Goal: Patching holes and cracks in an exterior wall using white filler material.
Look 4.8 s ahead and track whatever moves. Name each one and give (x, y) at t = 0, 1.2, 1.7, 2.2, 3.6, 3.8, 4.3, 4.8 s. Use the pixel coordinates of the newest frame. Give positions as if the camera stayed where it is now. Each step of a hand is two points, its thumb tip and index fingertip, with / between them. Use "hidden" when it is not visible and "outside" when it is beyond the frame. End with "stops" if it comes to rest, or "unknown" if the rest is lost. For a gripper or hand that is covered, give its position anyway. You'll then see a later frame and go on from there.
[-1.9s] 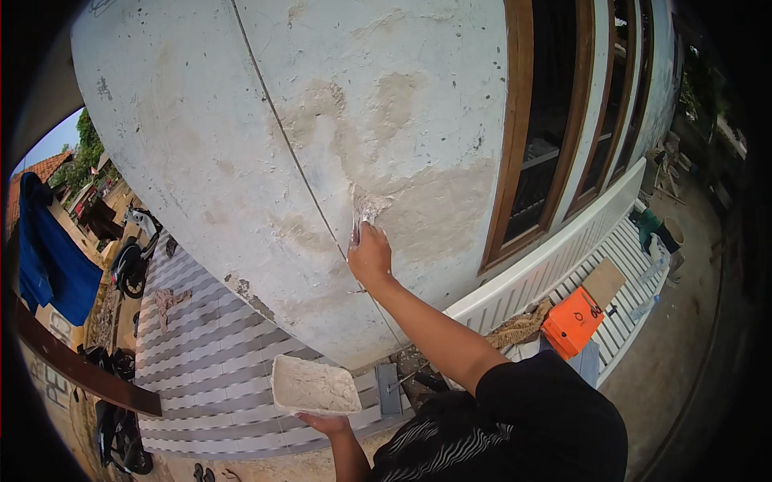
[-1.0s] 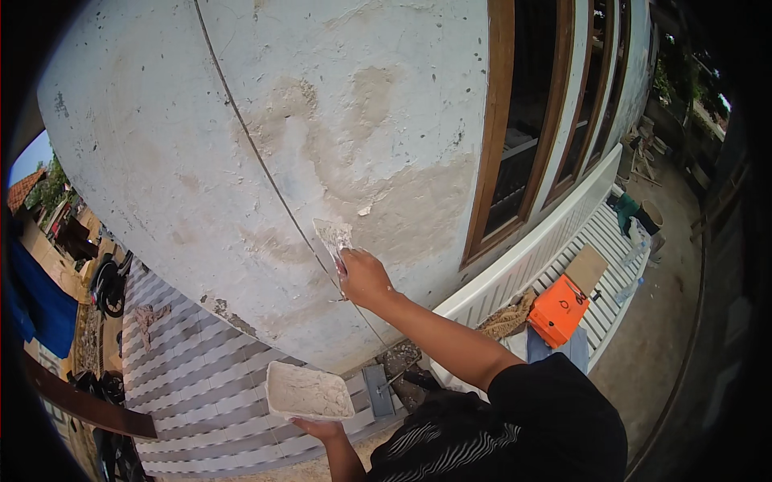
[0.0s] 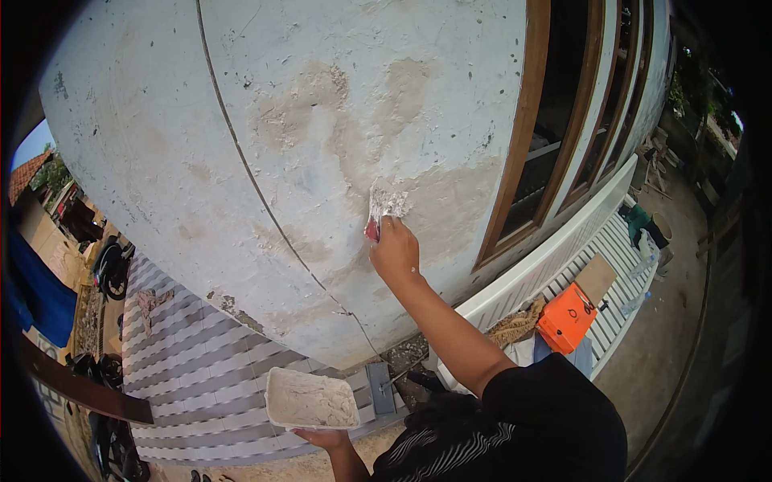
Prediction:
white plastic tub of filler: (311, 400) (322, 397) (311, 408) (315, 398) (312, 420) (319, 410) (323, 423) (326, 422)
red putty scraper: (384, 207) (374, 198) (358, 232) (342, 197) (343, 207) (319, 249) (387, 216) (408, 194)
left hand: (287, 432)/(284, 393) (295, 428)/(290, 387) (289, 443)/(283, 402) (290, 432)/(286, 392) (290, 457)/(282, 413) (293, 447)/(287, 405) (299, 458)/(292, 415) (299, 454)/(291, 414)
right hand: (377, 243)/(384, 231) (363, 236)/(367, 219) (360, 251)/(358, 240) (352, 201)/(365, 184) (325, 235)/(331, 221) (326, 273)/(324, 260) (376, 243)/(378, 231) (401, 228)/(400, 215)

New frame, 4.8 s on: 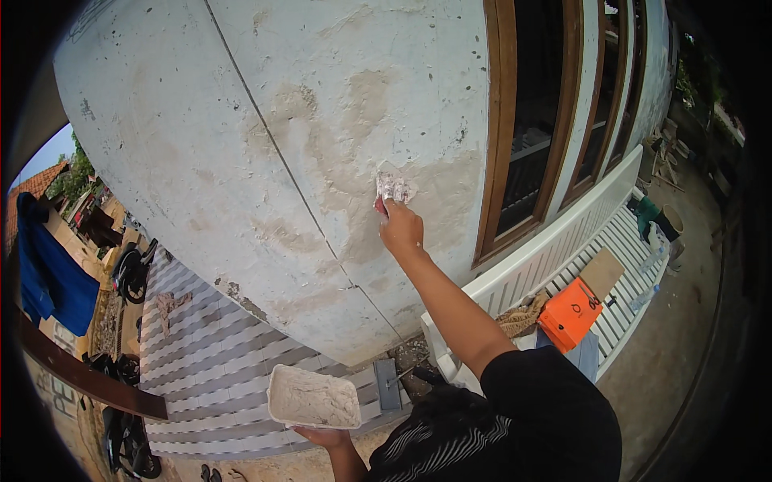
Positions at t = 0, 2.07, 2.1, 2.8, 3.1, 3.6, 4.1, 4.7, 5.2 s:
white plastic tub of filler: (314, 399) (308, 365) (307, 366) (286, 393) (279, 402) (268, 414) (293, 379) (293, 363) (294, 367)
red putty scraper: (390, 190) (454, 219) (439, 221) (410, 195) (322, 297) (437, 208) (448, 234) (365, 275) (376, 212)
left hand: (286, 427)/(283, 390) (275, 384)/(283, 355) (274, 384)/(282, 356) (253, 410)/(260, 378) (247, 417)/(254, 387) (240, 429)/(245, 401) (261, 396)/(268, 367) (258, 380)/(266, 352) (260, 382)/(270, 353)
right hand: (385, 221)/(384, 210) (450, 234)/(458, 227) (431, 238)/(438, 231) (400, 220)/(406, 212) (342, 310)/(340, 300) (417, 231)/(425, 221) (440, 252)/(446, 242) (373, 295)/(376, 286) (370, 240)/(375, 232)

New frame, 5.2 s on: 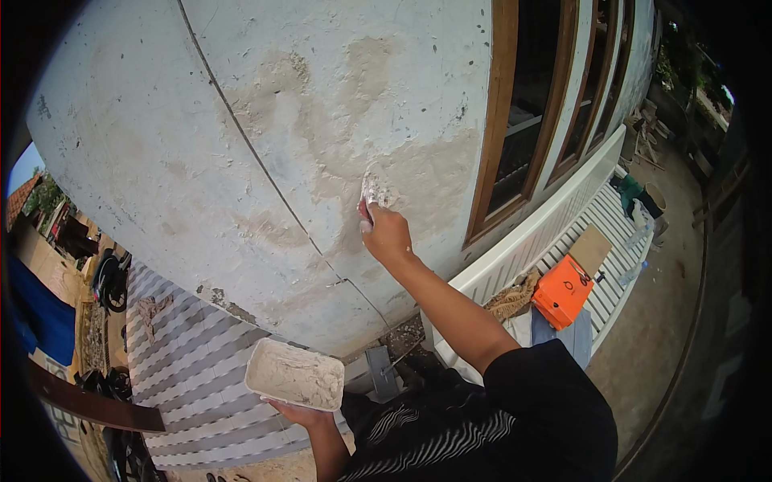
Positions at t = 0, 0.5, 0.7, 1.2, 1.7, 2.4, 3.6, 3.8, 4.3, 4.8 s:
white plastic tub of filler: (296, 375) (285, 388) (289, 380) (301, 375) (314, 369) (306, 367) (312, 364) (307, 366) (294, 364) (293, 365)
red putty scraper: (373, 196) (452, 195) (384, 216) (438, 270) (416, 278) (353, 313) (328, 326) (330, 323) (356, 321) (353, 324)
left hand: (262, 396)/(267, 361) (254, 409)/(256, 374) (256, 403)/(259, 368) unknown
right hand: (368, 228)/(372, 219) (429, 220)/(435, 213) (384, 245)/(385, 235) (447, 282)/(442, 270) (436, 274)/(427, 263) (363, 307)/(357, 289) (340, 330)/(338, 322) (342, 331)/(341, 327) (366, 329)/(368, 324) (361, 333)/(362, 329)

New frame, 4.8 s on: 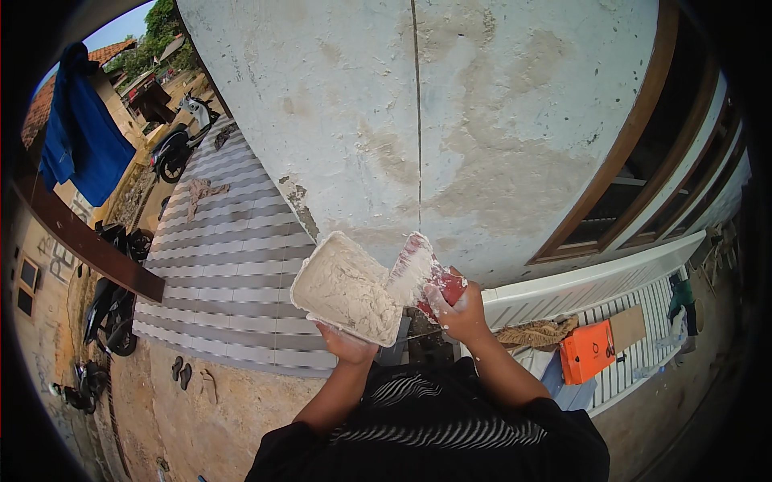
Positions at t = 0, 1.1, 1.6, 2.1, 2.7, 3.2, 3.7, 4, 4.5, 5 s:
white plastic tub of filler: (347, 289) (357, 290) (356, 299) (347, 298) (339, 296) (369, 300) (371, 298) (366, 300) (366, 303) (362, 298)
red putty scraper: (423, 277) (410, 275) (412, 288) (416, 274) (414, 275) (415, 271) (433, 272) (426, 277) (410, 294) (392, 307)
left hand: (306, 317)/(323, 272) (328, 325)/(333, 282) (321, 333)/(331, 285) unknown
right hand: (427, 289)/(428, 286) (421, 280)/(419, 270) (421, 300)/(427, 293) (417, 289)/(418, 280) (431, 276)/(427, 266) (426, 278)/(424, 265) (448, 280)/(441, 270) (439, 285)/(434, 272) (415, 310)/(418, 297) (395, 325)/(393, 310)

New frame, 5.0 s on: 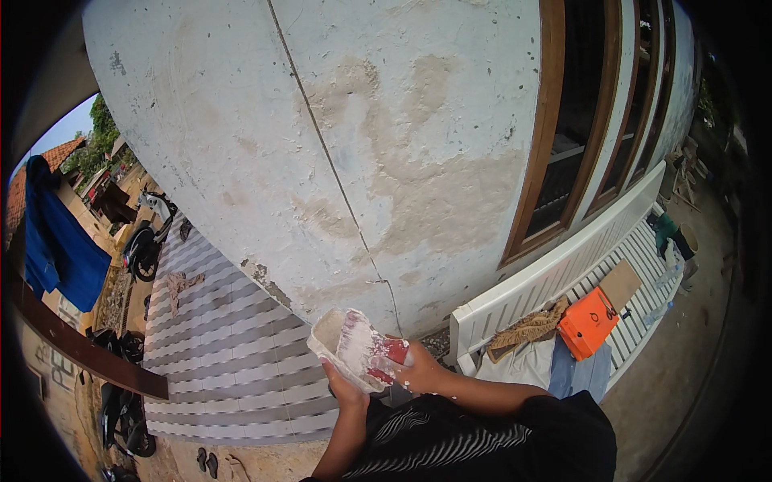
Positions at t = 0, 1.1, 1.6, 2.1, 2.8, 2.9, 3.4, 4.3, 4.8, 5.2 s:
white plastic tub of filler: (344, 349) (320, 360) (319, 360) (317, 360) (325, 347) (326, 346) (321, 350) hidden hidden (322, 353)
red putty scraper: (369, 349) (380, 64) (327, 92) (326, 94) (334, 94) (340, 98) (329, 113) (311, 96) (348, 116) (349, 147)
left hand: (320, 357)/(332, 336) (284, 371)/(298, 341) unknown
right hand: (377, 365)/(372, 352) (379, 88)/(380, 85) (345, 107)/(344, 96) (353, 105)/(349, 97) (364, 100)/(359, 94) (370, 105)/(366, 99) (360, 121)/(352, 114) (346, 120)/(340, 118) (382, 139)/(375, 136) (382, 164)/(373, 160)

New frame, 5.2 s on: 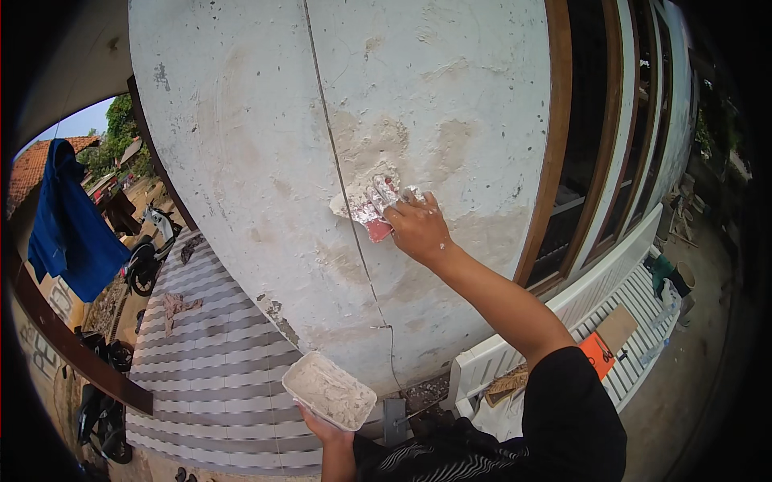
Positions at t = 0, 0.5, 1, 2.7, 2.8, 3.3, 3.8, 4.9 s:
white plastic tub of filler: (329, 390) (327, 392) (325, 393) (330, 392) (330, 392) (325, 389) hidden (304, 391)
red putty scraper: (373, 200) (415, 141) (431, 141) (365, 202) (390, 201) (440, 131) (454, 120) (427, 131)
right hand: (402, 219)/(395, 214) (415, 161)/(414, 162) (430, 162)/(428, 162) (391, 216)/(390, 206) (409, 206)/(411, 189) (453, 138)/(455, 115) (457, 142)/(452, 111) (454, 140)/(459, 106)

